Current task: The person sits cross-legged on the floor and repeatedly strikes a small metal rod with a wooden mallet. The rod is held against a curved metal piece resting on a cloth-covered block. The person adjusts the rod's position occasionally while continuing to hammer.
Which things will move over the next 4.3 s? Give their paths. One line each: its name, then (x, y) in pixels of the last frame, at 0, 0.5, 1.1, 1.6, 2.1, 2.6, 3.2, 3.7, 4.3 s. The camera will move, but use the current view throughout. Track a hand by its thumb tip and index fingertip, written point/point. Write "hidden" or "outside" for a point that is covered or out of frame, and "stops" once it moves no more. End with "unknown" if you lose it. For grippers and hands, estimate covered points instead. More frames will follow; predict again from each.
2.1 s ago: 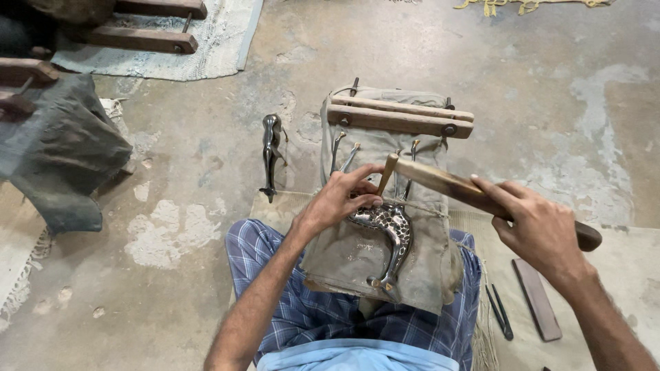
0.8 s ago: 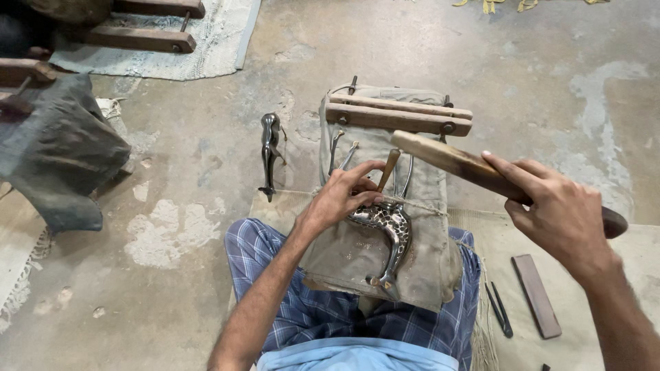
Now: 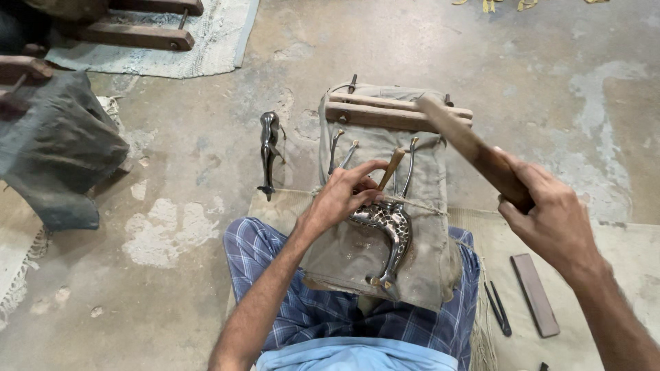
long wooden mallet stick: (490, 165) (489, 162) (497, 188) (503, 198) (498, 191) (507, 190) (501, 168) (497, 161) (502, 184)
right hand: (502, 203)/(505, 150) (499, 206)/(507, 152) (510, 215)/(496, 171) (513, 223)/(496, 178) (507, 218)/(501, 175) (515, 215)/(500, 168) (515, 200)/(504, 149) (507, 198)/(508, 143) (514, 212)/(495, 168)

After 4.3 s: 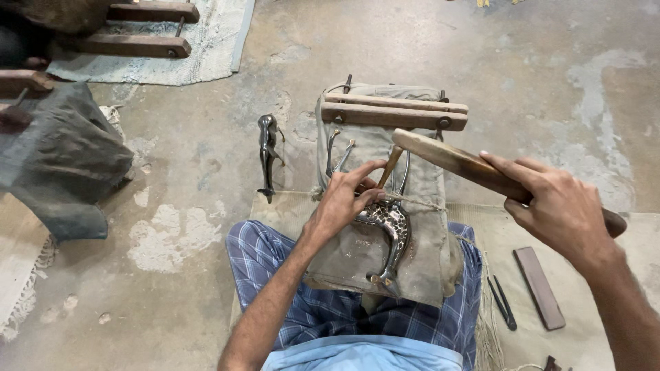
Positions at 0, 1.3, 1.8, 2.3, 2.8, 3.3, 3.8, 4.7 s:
long wooden mallet stick: (500, 180) (471, 203) (393, 289) (441, 241) (509, 266) (511, 247) (498, 228) (492, 225)
small brass-coloured chisel rod: (389, 167) (340, 154) (311, 168) (363, 167) (405, 183) (410, 194) stops
patterned metal giraffe figurine: (388, 214) (388, 214) (387, 216) (391, 201) (402, 209) stops
left hand: (381, 194)/(386, 162) (346, 170)/(339, 145) (320, 188)/(310, 160) (364, 195)/(362, 162) (391, 202)/(407, 172) (394, 210)/(414, 185) (393, 211)/(415, 187) (395, 208)/(416, 181)
right hand: (513, 208)/(493, 165) (477, 233)/(480, 199) (400, 302)/(393, 268) (437, 270)/(446, 240) (453, 272)/(464, 269) (478, 264)/(496, 252) (494, 245)/(514, 211) (486, 251)/(504, 212)

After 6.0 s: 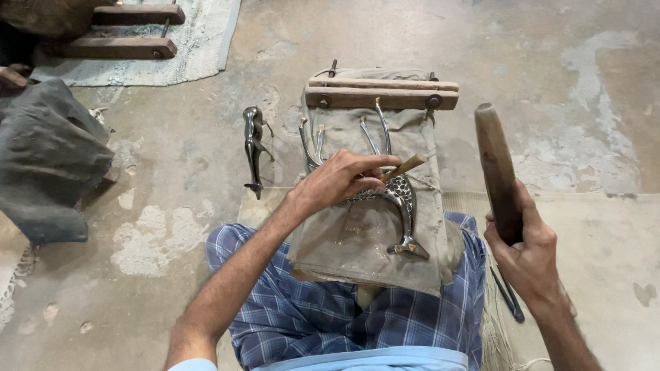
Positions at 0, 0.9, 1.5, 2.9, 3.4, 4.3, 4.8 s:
long wooden mallet stick: (502, 191) (499, 194) (482, 206) (496, 204) (484, 197) stops
right hand: (489, 224)/(515, 174) (487, 225)/(514, 176) (493, 233)/(499, 185) (485, 232)/(509, 186) (486, 227)/(497, 180) stops

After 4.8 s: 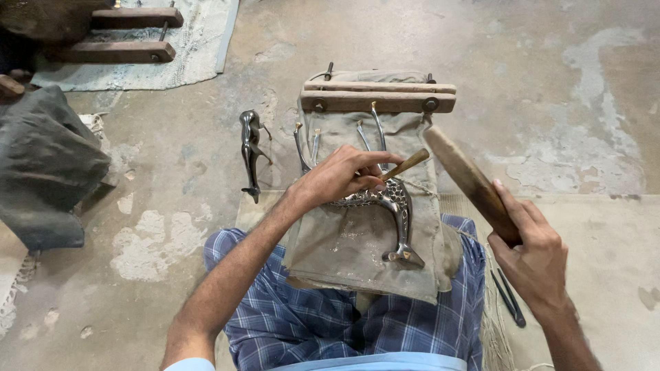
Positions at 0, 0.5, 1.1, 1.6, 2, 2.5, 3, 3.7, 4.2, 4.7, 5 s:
long wooden mallet stick: (483, 196) (489, 194) (476, 201) (482, 210) (471, 209) (495, 189) (478, 195) (496, 182) (498, 179) (497, 186) (479, 192)
small brass-coloured chisel rod: (404, 166) (405, 167) (405, 168) (391, 140) (402, 159) stops
left hand: (380, 187)/(402, 159) (382, 186)/(404, 160) (380, 187)/(403, 161) (380, 171)/(389, 138) (384, 184)/(401, 154) stops
right hand: (491, 237)/(500, 186) (492, 229)/(507, 180) (485, 243)/(492, 191) (483, 249)/(491, 195) (476, 244)/(477, 194) (493, 229)/(509, 180) (487, 235)/(490, 185) (497, 218)/(510, 169) (493, 214)/(510, 165) (486, 222)/(506, 171) (485, 231)/(489, 182)

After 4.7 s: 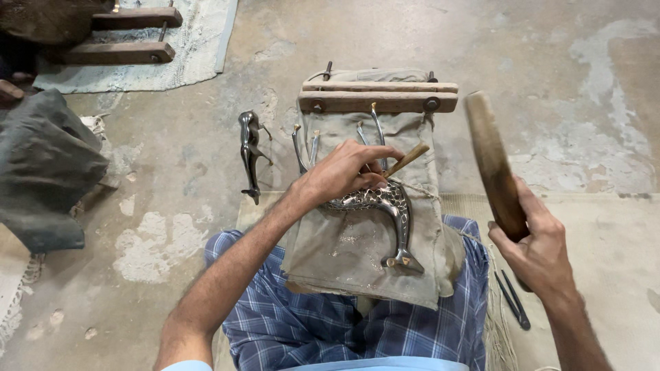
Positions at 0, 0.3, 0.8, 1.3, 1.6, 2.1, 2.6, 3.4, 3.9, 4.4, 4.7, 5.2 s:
long wooden mallet stick: (502, 188) (484, 193) (485, 194) (493, 193) (483, 203) (483, 204) (491, 199) (483, 198) (491, 189) (482, 194) (491, 191) (499, 191)
right hand: (491, 224)/(512, 172) (490, 234)/(494, 183) (493, 234)/(499, 185) (491, 230)/(507, 181) (487, 242)/(493, 189) (487, 243)/(494, 190) (491, 239)/(503, 187) (488, 238)/(495, 186) (495, 229)/(499, 178) (490, 233)/(493, 182) (492, 230)/(503, 180) (491, 231)/(510, 180)

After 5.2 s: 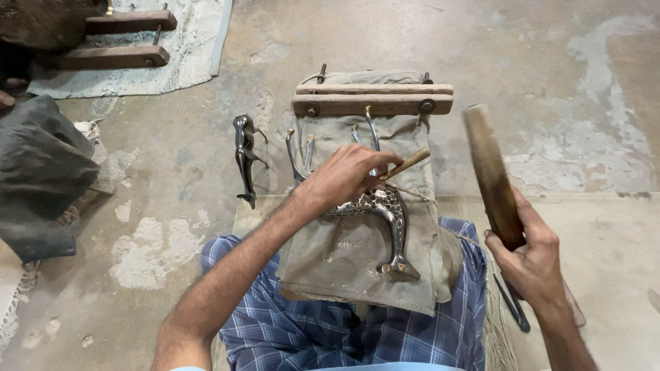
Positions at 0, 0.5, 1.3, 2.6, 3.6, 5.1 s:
long wooden mallet stick: (498, 194) (493, 197) (484, 209) (497, 230) (531, 247) (492, 177)
small brass-coloured chisel rod: (404, 166) (405, 166) (404, 168) (416, 189) (393, 152) (371, 170)
left hand: (382, 182)/(400, 163) (382, 184)/(399, 164) (382, 186)/(399, 163) (386, 198)/(412, 180) (384, 179)/(394, 146) (371, 191)/(369, 159)
right hand: (491, 235)/(509, 183) (487, 240)/(505, 188) (485, 249)/(498, 194) (474, 260)/(512, 221) (485, 270)/(512, 246) (504, 200)/(502, 158)

